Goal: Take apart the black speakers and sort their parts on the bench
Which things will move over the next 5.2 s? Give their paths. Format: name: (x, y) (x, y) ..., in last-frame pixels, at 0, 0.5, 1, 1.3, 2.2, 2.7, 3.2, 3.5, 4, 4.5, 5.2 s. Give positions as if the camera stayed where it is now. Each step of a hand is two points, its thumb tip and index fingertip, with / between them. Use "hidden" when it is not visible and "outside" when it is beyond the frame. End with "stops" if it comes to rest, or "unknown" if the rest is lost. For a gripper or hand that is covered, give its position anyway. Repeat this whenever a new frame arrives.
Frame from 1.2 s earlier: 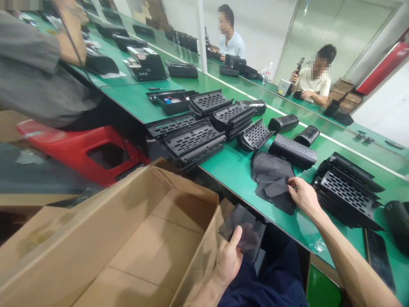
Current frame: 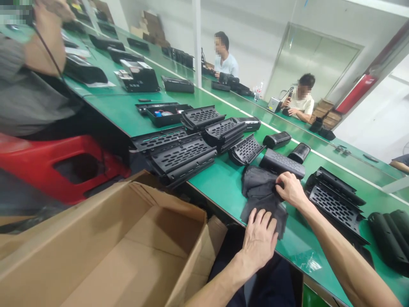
bunch of black mesh sheets: (263, 210) (263, 209) (264, 220) (257, 220) (244, 223) (227, 184) (221, 174) stops
black mesh sheet: hidden hidden hidden hidden (283, 197) (293, 231) (300, 244) (331, 213) (326, 209) (336, 234) (300, 290)
black perforated speaker grille: (335, 209) (335, 209) (335, 209) (335, 209) (335, 209) (335, 209) (335, 209) (335, 209) (324, 211) (334, 234) (299, 289)
left hand: (277, 234)/(277, 221) (279, 230)/(278, 220) (265, 223)/(268, 210) (259, 227)/(258, 211) (244, 228)/(238, 216) (232, 183)/(229, 184) (271, 224)/(267, 214) (323, 201)/(318, 201) (312, 192)/(307, 192) (325, 205)/(305, 206) (285, 258)/(278, 253)
right hand: (278, 186)/(276, 186) (290, 177)/(291, 176) (275, 205)/(281, 218) (270, 206)/(269, 212) (301, 180)/(296, 188) (302, 220)/(299, 222) (312, 238)/(305, 240) (344, 210)/(342, 213) (351, 213)/(349, 212) (368, 228)/(354, 223) (323, 275)/(315, 269)

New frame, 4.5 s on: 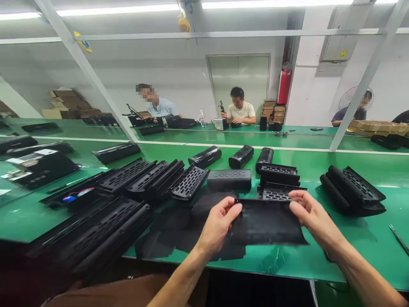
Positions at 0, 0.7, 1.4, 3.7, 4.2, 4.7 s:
black mesh sheet: (267, 223) (259, 298) (263, 306) hidden hidden (214, 289)
black perforated speaker grille: (267, 223) (259, 298) (263, 306) hidden hidden (214, 295)
black Merkury speaker body: (265, 159) (265, 159) (265, 159) (278, 156) (309, 121) (275, 231)
left hand: (244, 203)/(237, 211) (232, 277)/(234, 272) (231, 288)/(235, 278) unknown
right hand: (288, 202)/(287, 199) (277, 267)/(279, 262) (287, 278)/(284, 266) (271, 152)/(275, 153) (317, 111)/(306, 120) (269, 262)/(260, 203)

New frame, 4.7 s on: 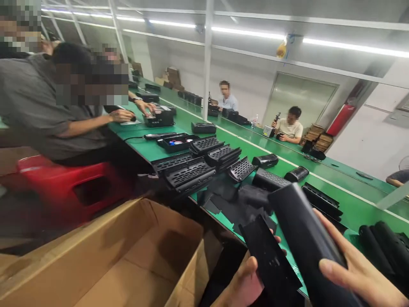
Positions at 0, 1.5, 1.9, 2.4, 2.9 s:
black perforated speaker grille: (270, 258) (301, 224) (312, 234) (286, 253) hidden
black Merkury speaker body: (311, 247) (292, 240) (306, 253) (294, 237) (304, 254)
left hand: (259, 258)/(277, 237) (267, 241)/(274, 210) (272, 259)/(275, 196) (264, 242)/(267, 203) (277, 266)/(267, 213)
right hand: (325, 260)/(314, 215) (302, 276)/(335, 248) (326, 286)/(345, 251) (303, 265)/(315, 216) (345, 292)/(343, 233)

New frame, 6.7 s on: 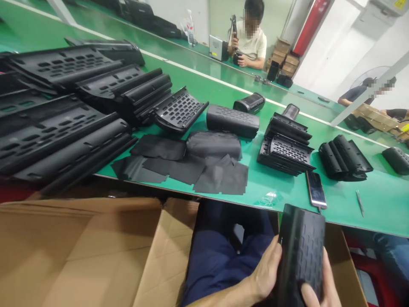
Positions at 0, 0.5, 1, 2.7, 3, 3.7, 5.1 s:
black Merkury speaker body: (299, 256) (297, 254) (296, 266) hidden hidden hidden hidden
black mesh sheet: hidden hidden hidden (231, 174) (243, 184) (268, 189) (288, 154)
left hand: (278, 241)/(293, 231) (278, 246)/(289, 242) (289, 240)/(287, 219) (228, 181)/(226, 186) (241, 189)/(239, 198) (220, 180)/(228, 175) (279, 140)/(269, 147)

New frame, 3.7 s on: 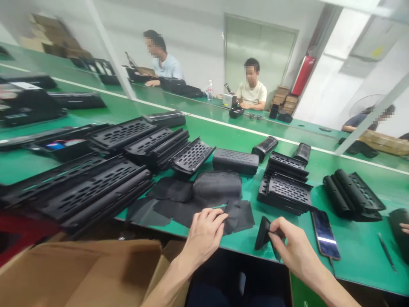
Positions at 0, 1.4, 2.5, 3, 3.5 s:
black mesh sheet: (265, 235) (287, 191) (271, 270) (270, 275) (270, 269)
black perforated speaker grille: (289, 191) (286, 193) (270, 267) (269, 271) (270, 266)
left hand: (220, 223)/(228, 217) (276, 179)/(267, 186) (247, 244)/(232, 255) (247, 245)/(245, 252) unknown
right hand: (273, 232)/(274, 237) (306, 194)/(308, 197) (301, 252)/(298, 252) (301, 255)/(299, 254) (303, 252)/(302, 253)

